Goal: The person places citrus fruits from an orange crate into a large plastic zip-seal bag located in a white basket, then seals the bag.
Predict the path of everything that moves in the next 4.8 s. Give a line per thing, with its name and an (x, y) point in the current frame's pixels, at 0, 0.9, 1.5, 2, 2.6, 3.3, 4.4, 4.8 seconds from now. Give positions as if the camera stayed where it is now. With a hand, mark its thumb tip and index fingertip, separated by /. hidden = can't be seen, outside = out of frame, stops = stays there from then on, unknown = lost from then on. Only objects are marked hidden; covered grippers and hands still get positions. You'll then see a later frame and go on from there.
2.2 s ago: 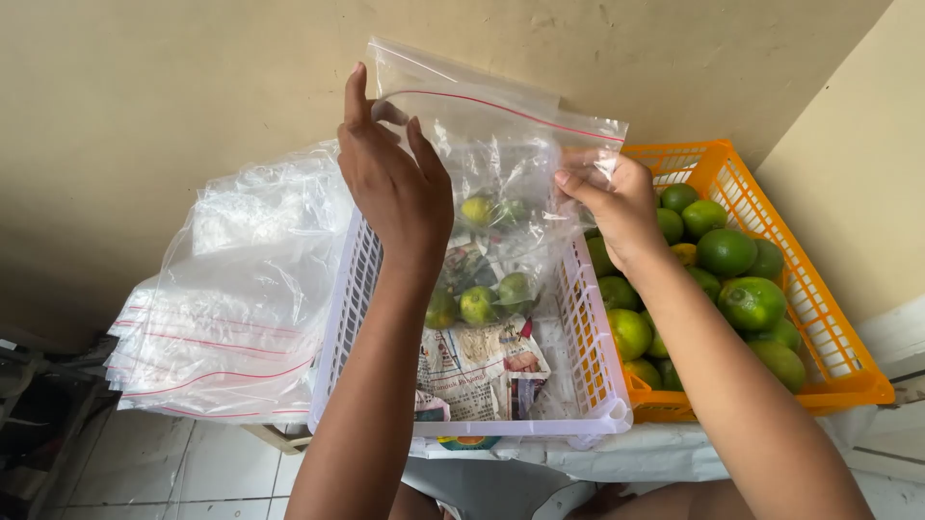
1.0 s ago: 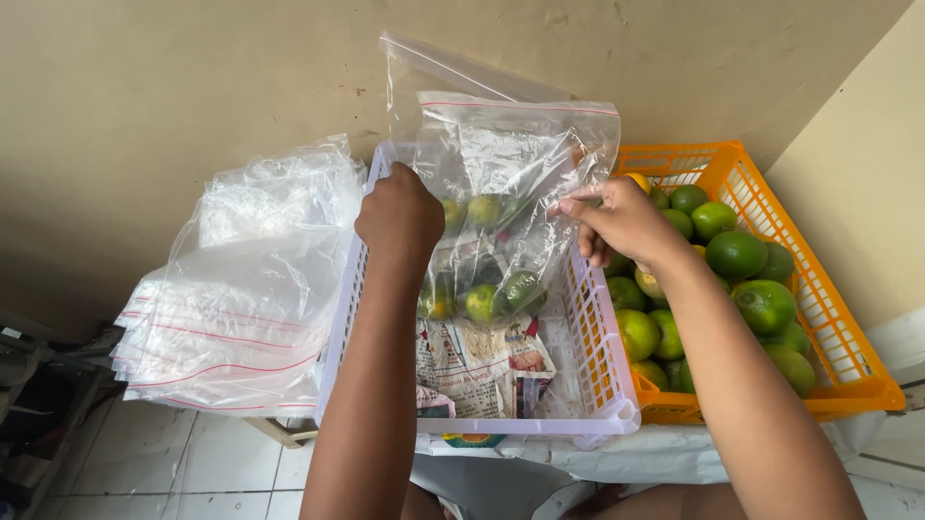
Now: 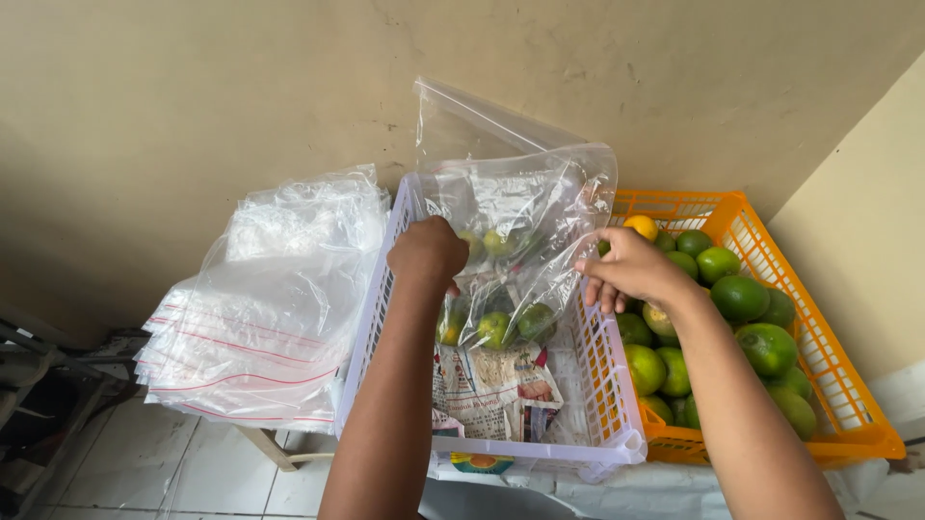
clear zip bag with several citrus fruits: (512, 248) (505, 194) (504, 191) (501, 196) (509, 188) (515, 182) stops
left hand: (456, 261)/(445, 261) (434, 191)/(446, 209) (487, 234)/(452, 179) (503, 286)/(511, 241) (512, 263)/(512, 230) (488, 202)/(473, 199) (298, 352)/(297, 348) (338, 375)/(338, 345)
right hand: (578, 267)/(587, 246) (558, 245)/(571, 214) (551, 258)/(549, 206) (534, 286)/(529, 249) (539, 273)/(531, 248) (582, 248)/(580, 241) stops

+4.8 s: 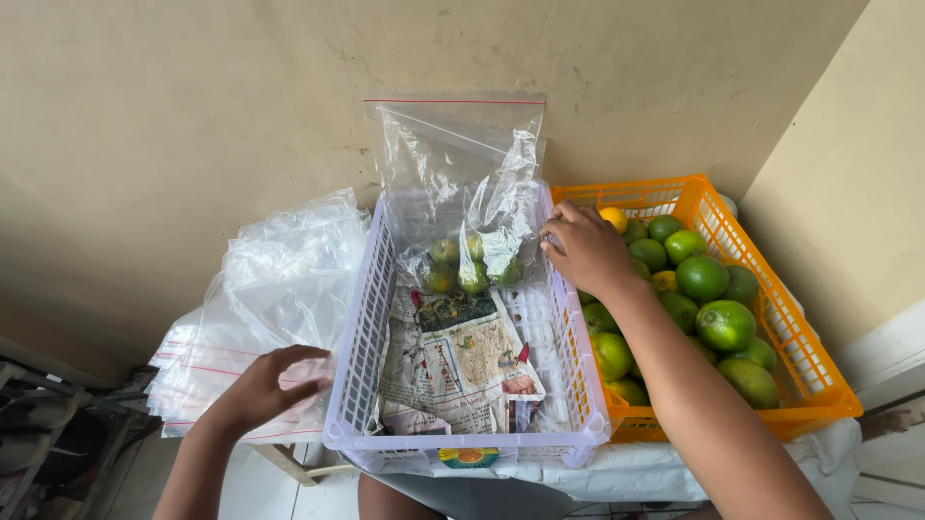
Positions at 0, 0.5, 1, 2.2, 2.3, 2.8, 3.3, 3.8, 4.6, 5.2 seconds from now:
clear zip bag with red seal line: (260, 347) (262, 344) (279, 325) (497, 256) (488, 251) (506, 264) (489, 257) (446, 215) (523, 194) (535, 165)
left hand: (327, 382)/(329, 355) (293, 354)/(309, 351) (297, 287)/(320, 277) (523, 251)/(525, 175) (516, 250)/(509, 184) (514, 250)/(507, 220) (495, 221)/(495, 208) (490, 198)/(489, 190) (605, 294)/(616, 284) (584, 245)/(601, 222)
right hand: (542, 244)/(543, 237) (542, 245)/(542, 237) (547, 246)/(546, 239) (571, 210)/(582, 205) (576, 205)/(581, 203) (556, 214)/(548, 210) (535, 225)/(502, 215) (522, 246)/(497, 218) (528, 207)/(538, 191) (510, 199)/(515, 160)

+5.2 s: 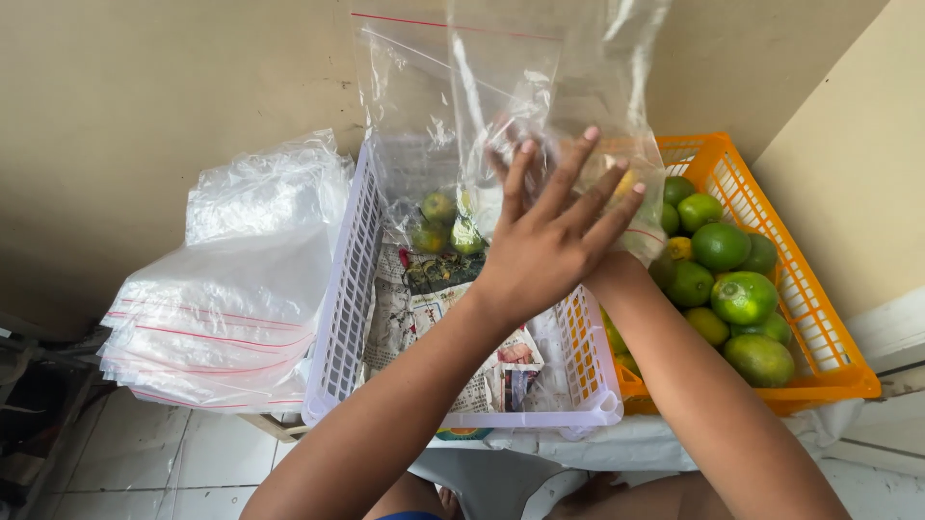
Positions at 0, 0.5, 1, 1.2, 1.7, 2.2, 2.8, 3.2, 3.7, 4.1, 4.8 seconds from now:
clear zip bag with red seal line: (561, 116) (556, 140) (562, 135) (532, 142) (532, 183) (564, 127) (526, 130) (513, 133) (514, 145) (523, 144) (525, 175)
left hand: (617, 214)/(642, 187) (650, 277)/(656, 269) (564, 188)/(575, 182) (496, 148)/(514, 136) (458, 174)/(480, 151) (478, 201)/(493, 148) (439, 158)/(443, 131) (415, 180)/(429, 134) (437, 188)/(431, 145) (484, 200)/(484, 144) (499, 193)/(481, 155)
right hand: (524, 156)/(533, 110) (576, 169)/(544, 114) (498, 263)/(514, 247) (495, 278)/(489, 272) (495, 239)/(487, 258) (532, 231)/(539, 136) (567, 183)/(580, 146) (618, 177)/(608, 163) (566, 197)/(591, 142) (606, 189)/(606, 156) (574, 181)/(558, 175)

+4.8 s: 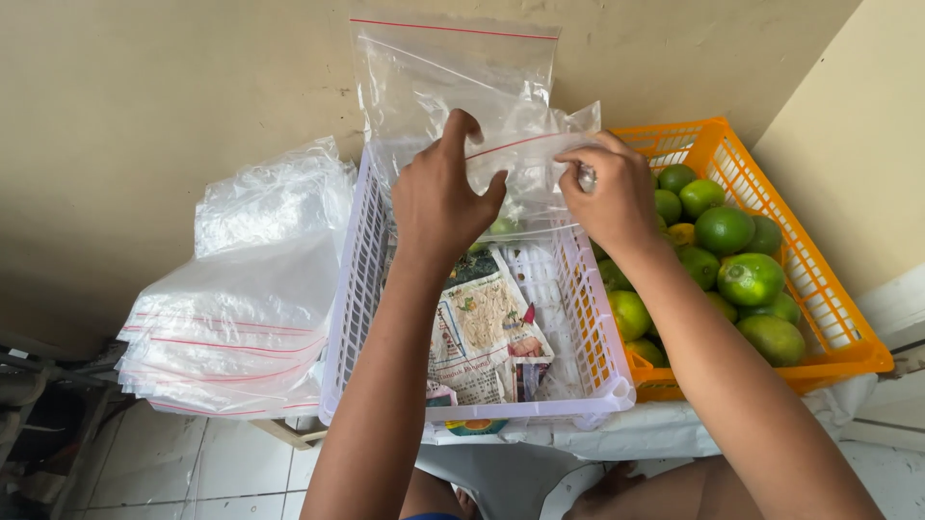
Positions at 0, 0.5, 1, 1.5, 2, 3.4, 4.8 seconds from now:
clear zip bag with red seal line: (520, 162) (515, 138) (520, 172) (524, 169) (505, 175) (529, 179) (514, 186)
left hand: (495, 181)/(475, 144) (474, 140)/(447, 120) (470, 169)/(438, 126) (466, 170)/(466, 142) (424, 174)/(393, 122) (474, 189)/(483, 166) (450, 197)/(475, 161)
right hand: (569, 164)/(553, 160) (579, 187)/(565, 163) (602, 180)/(551, 144) (580, 172)/(570, 139) (578, 188)/(553, 163) (584, 182)/(575, 179) (574, 203)/(566, 171)

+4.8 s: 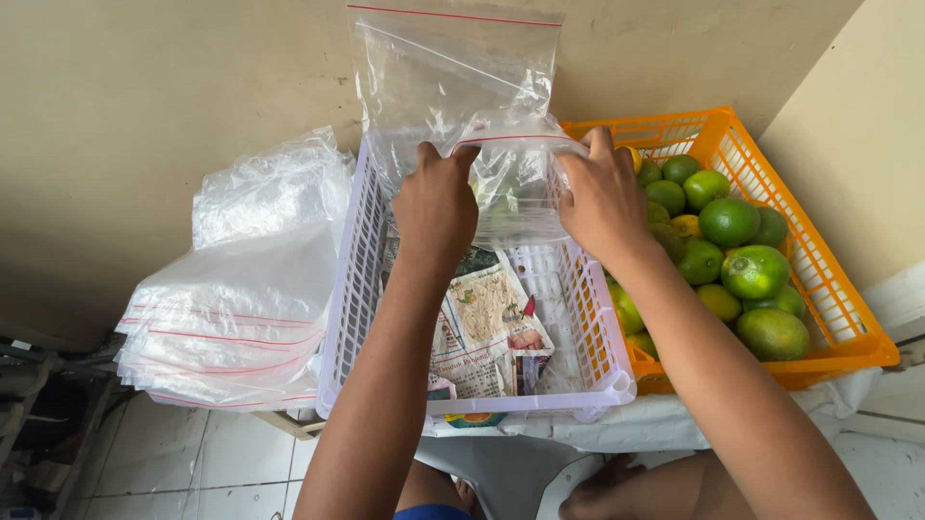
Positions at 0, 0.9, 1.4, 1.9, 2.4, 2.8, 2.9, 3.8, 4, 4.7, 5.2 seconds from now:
clear zip bag with red seal line: (513, 181) (515, 190) (504, 198) (500, 241) (511, 242) (513, 241) (514, 240) (490, 255) (493, 263) (496, 260) (483, 250)
green citrus fruit: hidden hidden hidden hidden hidden (610, 197) (610, 193) (502, 243) (504, 245) (511, 271) (500, 273)
left hand: (448, 191)/(474, 155) (445, 196)/(460, 161) (428, 205)/(442, 188) (427, 242)/(428, 246) (438, 252)/(441, 253) (441, 254)/(443, 253) (441, 254)/(443, 254) (457, 257)/(462, 254) (470, 282)/(477, 251) (452, 261)/(452, 257) (426, 248)/(427, 243)
right hand: (574, 198)/(566, 165) (582, 193)/(566, 185) (560, 191)/(536, 182) (597, 193)/(586, 183) (607, 203)/(598, 173) (603, 197)/(602, 168) (599, 197)/(598, 168) (509, 263)/(487, 241) (518, 266)/(494, 250) (524, 261)/(513, 265) (520, 240)/(503, 240)

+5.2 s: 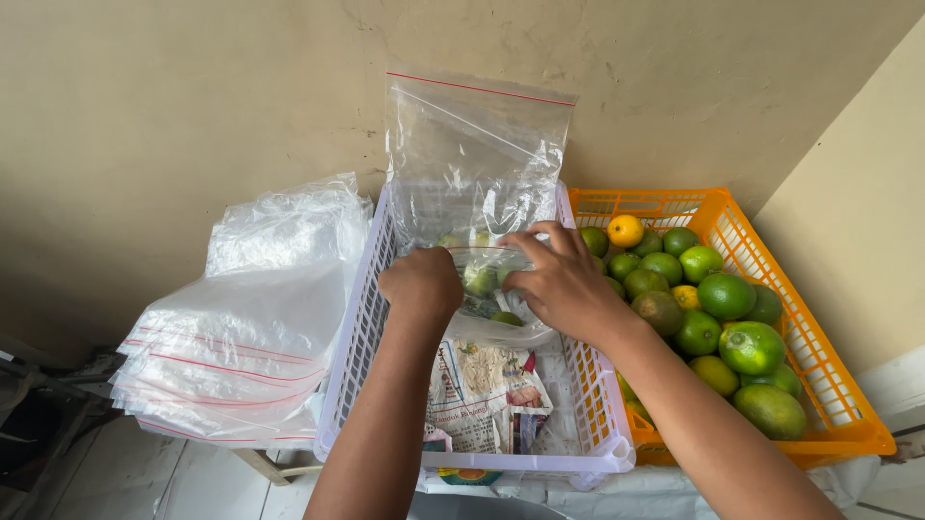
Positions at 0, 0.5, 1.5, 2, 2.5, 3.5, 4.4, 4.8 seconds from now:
clear zip bag with red seal line: (491, 299) (496, 297) (492, 289) (489, 277) (497, 268) (494, 263) (516, 280) (494, 291)
green citrus fruit: (506, 324) (505, 336) (521, 327) (516, 270) (530, 306) (544, 301) (549, 314) (543, 327)
left hand: (436, 293)/(437, 287) (435, 286)/(452, 292) (411, 270)/(432, 265) (407, 277)/(395, 249) (404, 259)/(396, 228) (390, 263)/(394, 247) (448, 282)/(442, 273) (403, 289)/(413, 259)
right hand: (527, 293)/(512, 292) (526, 284)/(512, 283) (568, 274)/(542, 283) (550, 260)/(535, 246) (585, 246)/(586, 231) (574, 254)/(566, 229) (571, 250)/(575, 238) (567, 271)/(535, 282)

